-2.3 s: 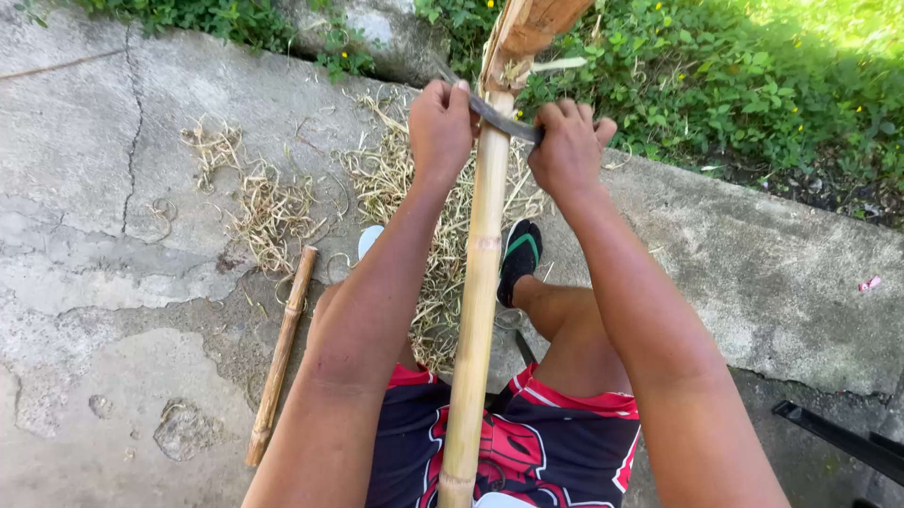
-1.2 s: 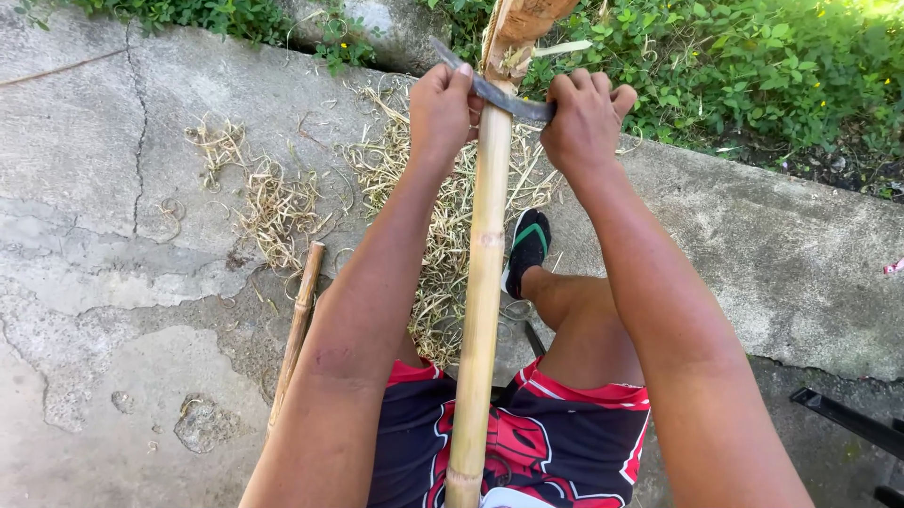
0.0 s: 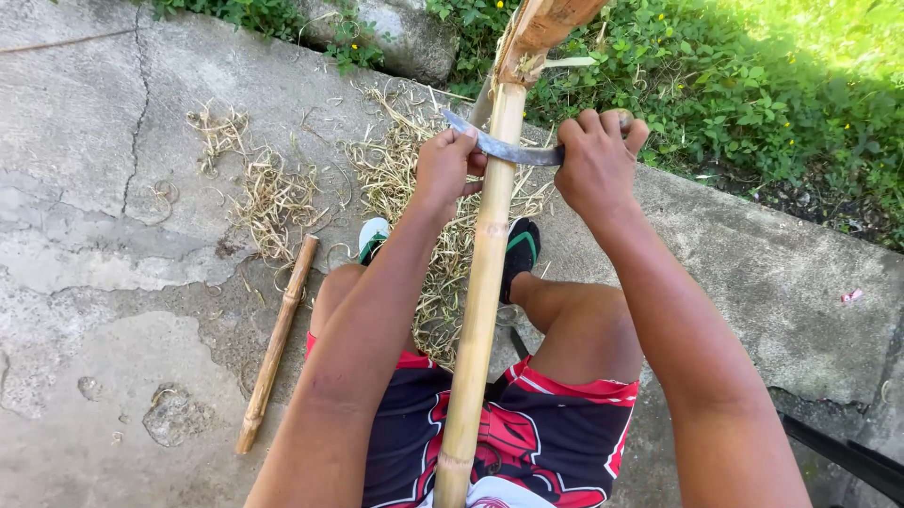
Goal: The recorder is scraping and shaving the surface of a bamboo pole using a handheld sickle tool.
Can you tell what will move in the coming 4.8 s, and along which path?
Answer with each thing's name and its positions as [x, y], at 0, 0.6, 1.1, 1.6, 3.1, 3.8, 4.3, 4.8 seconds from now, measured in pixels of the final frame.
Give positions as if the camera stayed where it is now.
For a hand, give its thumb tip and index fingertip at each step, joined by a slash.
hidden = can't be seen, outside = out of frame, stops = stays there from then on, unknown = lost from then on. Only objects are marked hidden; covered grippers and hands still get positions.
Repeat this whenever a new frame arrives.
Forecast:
curved metal sickle: [517, 154] [524, 81] [524, 131] [521, 74] [540, 155] [545, 182] [520, 146] [520, 89]
left hand: [473, 133]/[480, 150] [475, 59]/[486, 71] [469, 109]/[482, 118] [470, 46]/[482, 55] [477, 279]/[487, 292] [487, 263]/[484, 273] [469, 113]/[476, 129] [466, 49]/[477, 68]
right hand: [577, 150]/[567, 145] [571, 89]/[567, 82] [591, 128]/[578, 123] [579, 80]/[573, 66] [557, 190]/[562, 177] [571, 220]/[578, 212] [574, 152]/[565, 143] [569, 101]/[564, 91]

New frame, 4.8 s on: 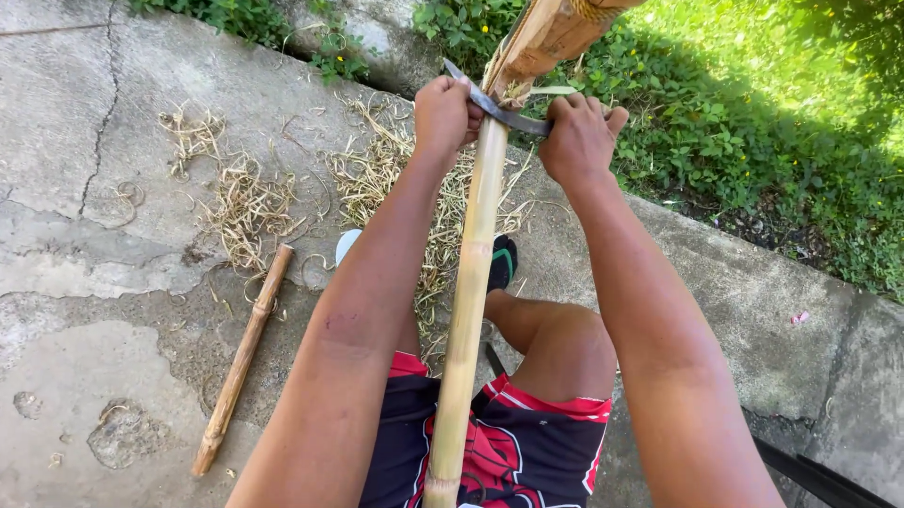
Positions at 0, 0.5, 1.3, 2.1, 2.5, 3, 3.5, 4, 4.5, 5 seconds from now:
long pale bamboo pole: [469, 301] [469, 301] [469, 301] [469, 301] [469, 301] [472, 282] [470, 282] [478, 282] stops
curved metal sickle: [511, 120] [513, 137] [514, 147] [518, 138] [517, 102] [543, 172] [550, 214] [518, 172] [511, 126] [516, 123]
left hand: [464, 80]/[473, 98] [468, 104]/[478, 119] [469, 120]/[476, 135] [469, 113]/[478, 124] [471, 73]/[480, 81] [479, 240]/[492, 254] [482, 224]/[478, 226] [475, 146]/[480, 166] [465, 75]/[472, 99] [471, 78]/[480, 98]
right hand: [555, 133]/[551, 124] [559, 147]/[554, 139] [571, 145]/[564, 138] [576, 134]/[570, 131] [571, 101]/[567, 95] [544, 199]/[540, 197] [535, 245]/[537, 244] [560, 188]/[558, 178] [554, 136]/[548, 130] [549, 136]/[546, 133]

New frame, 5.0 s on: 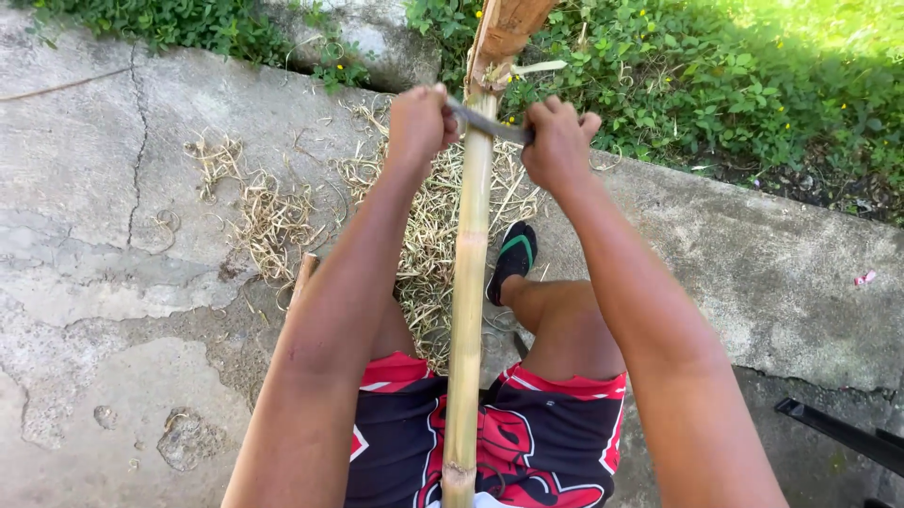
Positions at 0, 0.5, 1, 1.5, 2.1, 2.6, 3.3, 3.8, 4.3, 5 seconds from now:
curved metal sickle: [494, 128] [494, 107] [492, 121] [498, 136] [499, 103] [498, 129] [498, 127] [495, 97] [499, 118] [502, 69]
left hand: [441, 90]/[453, 108] [441, 62]/[455, 85] [438, 85]/[451, 109] [444, 108]/[456, 124] [444, 65]/[455, 83] [446, 97]/[461, 112] [442, 101]/[459, 117] [442, 69]/[462, 86] [446, 104]/[466, 116] [440, 55]/[461, 75]
right hand: [532, 136]/[527, 134] [539, 104]/[533, 103] [540, 121]/[532, 116] [549, 130]/[544, 122] [547, 117]/[539, 113] [549, 128]/[542, 120] [545, 117]/[541, 116] [552, 92]/[548, 87] [557, 113]/[556, 112] [549, 100]/[544, 99]

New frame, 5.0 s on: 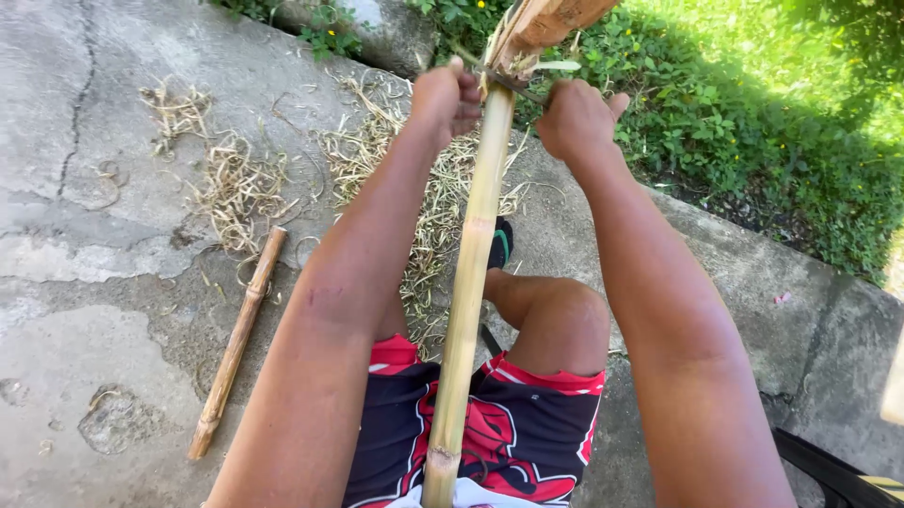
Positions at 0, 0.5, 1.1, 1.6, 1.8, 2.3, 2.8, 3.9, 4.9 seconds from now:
long pale bamboo pole: [469, 279] [473, 318] [477, 322] [468, 275] stops
curved metal sickle: [514, 85] [552, 197] [539, 225] [501, 138] [500, 120] [509, 103] [502, 135] [505, 116] [506, 113]
left hand: [455, 62]/[473, 84] [470, 257]/[482, 256] [485, 266]/[475, 253] [460, 103]/[466, 122] [458, 90]/[464, 101] [459, 61]/[466, 73] [453, 113]/[465, 126] [457, 87]/[466, 104] [462, 88]/[472, 102]
right hand: [556, 121]/[551, 119] [535, 232]/[540, 229] [535, 239]/[539, 236] [548, 154]/[539, 143] [547, 131]/[539, 126] [539, 127]/[537, 127] [557, 138]/[548, 127] [552, 121]/[547, 114] [562, 109]/[557, 109]

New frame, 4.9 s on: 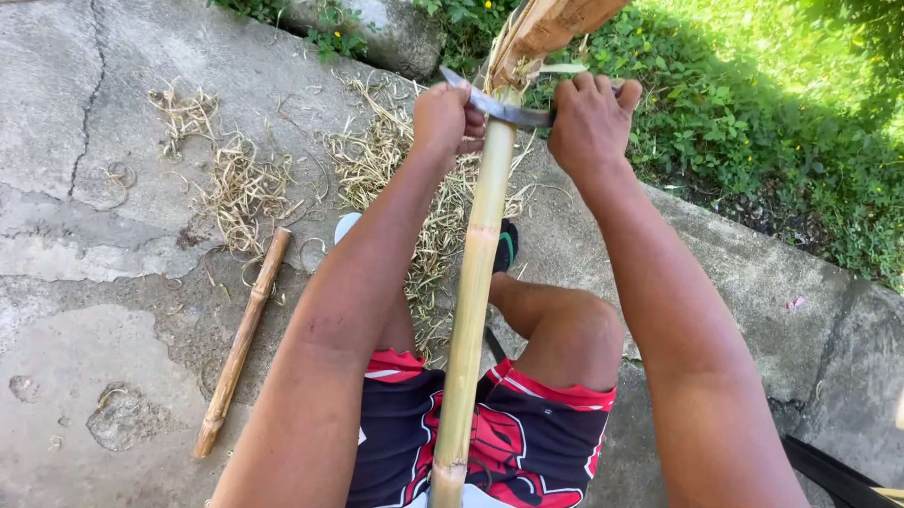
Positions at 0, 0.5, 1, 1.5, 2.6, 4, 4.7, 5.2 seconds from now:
long pale bamboo pole: [473, 292] [473, 292] [473, 292] [473, 292] [473, 292] [478, 271] [477, 283] [470, 270]
curved metal sickle: [511, 114] [515, 119] [511, 116] [509, 81] [513, 126] [574, 177] [526, 166] [502, 127]
left hand: [466, 87]/[475, 101] [465, 96]/[478, 111] [464, 95]/[478, 108] [462, 50]/[477, 71] [469, 105]/[476, 121] [464, 245]/[486, 255] [476, 233]/[456, 207] [460, 74]/[465, 100]
right hand: [571, 111]/[565, 111] [565, 127]/[561, 125] [572, 111]/[570, 106] [563, 80]/[565, 74] [571, 120]/[568, 116] [547, 225]/[550, 220] [554, 201]/[555, 196] [544, 139]/[540, 132]

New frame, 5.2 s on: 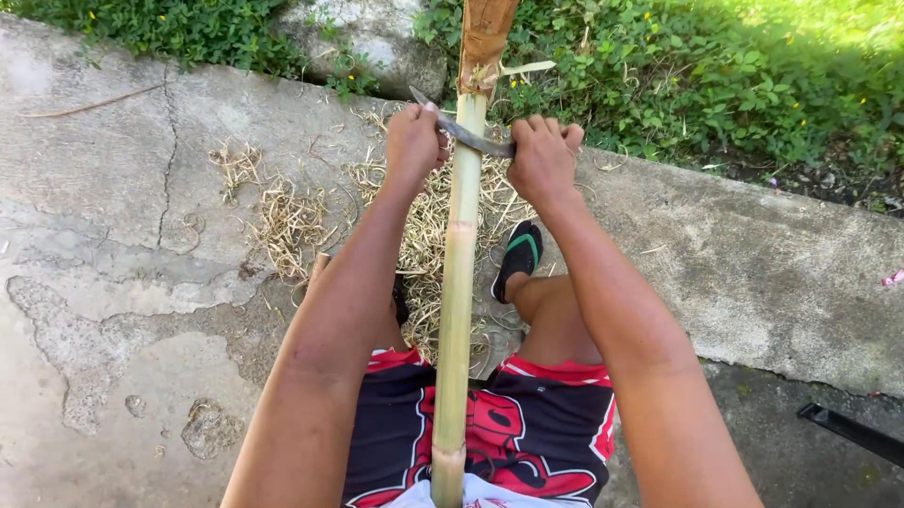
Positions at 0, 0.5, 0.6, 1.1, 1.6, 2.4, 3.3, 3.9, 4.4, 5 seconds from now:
long pale bamboo pole: [458, 285] [458, 285] [458, 285] [458, 285] [458, 285] [458, 285] [458, 285] [458, 285] [472, 292] [405, 303]
curved metal sickle: [479, 144] [484, 99] [489, 94] [480, 119] [488, 116] [489, 121] [488, 118] [485, 93] [500, 117] [572, 164]
left hand: [430, 105]/[440, 126] [433, 57]/[446, 77] [438, 58]/[444, 80] [432, 84]/[444, 103] [433, 92]/[451, 109] [441, 96]/[452, 106] [442, 98]/[452, 109] [437, 62]/[446, 72] [499, 292]/[481, 278] [411, 257]/[427, 286]
right hand: [523, 148]/[517, 142] [524, 107]/[521, 103] [521, 124]/[515, 125] [528, 121]/[521, 113] [532, 122]/[526, 119] [536, 125]/[534, 118] [538, 119]/[536, 109] [531, 91]/[530, 80] [545, 135]/[537, 127] [558, 218]/[560, 215]

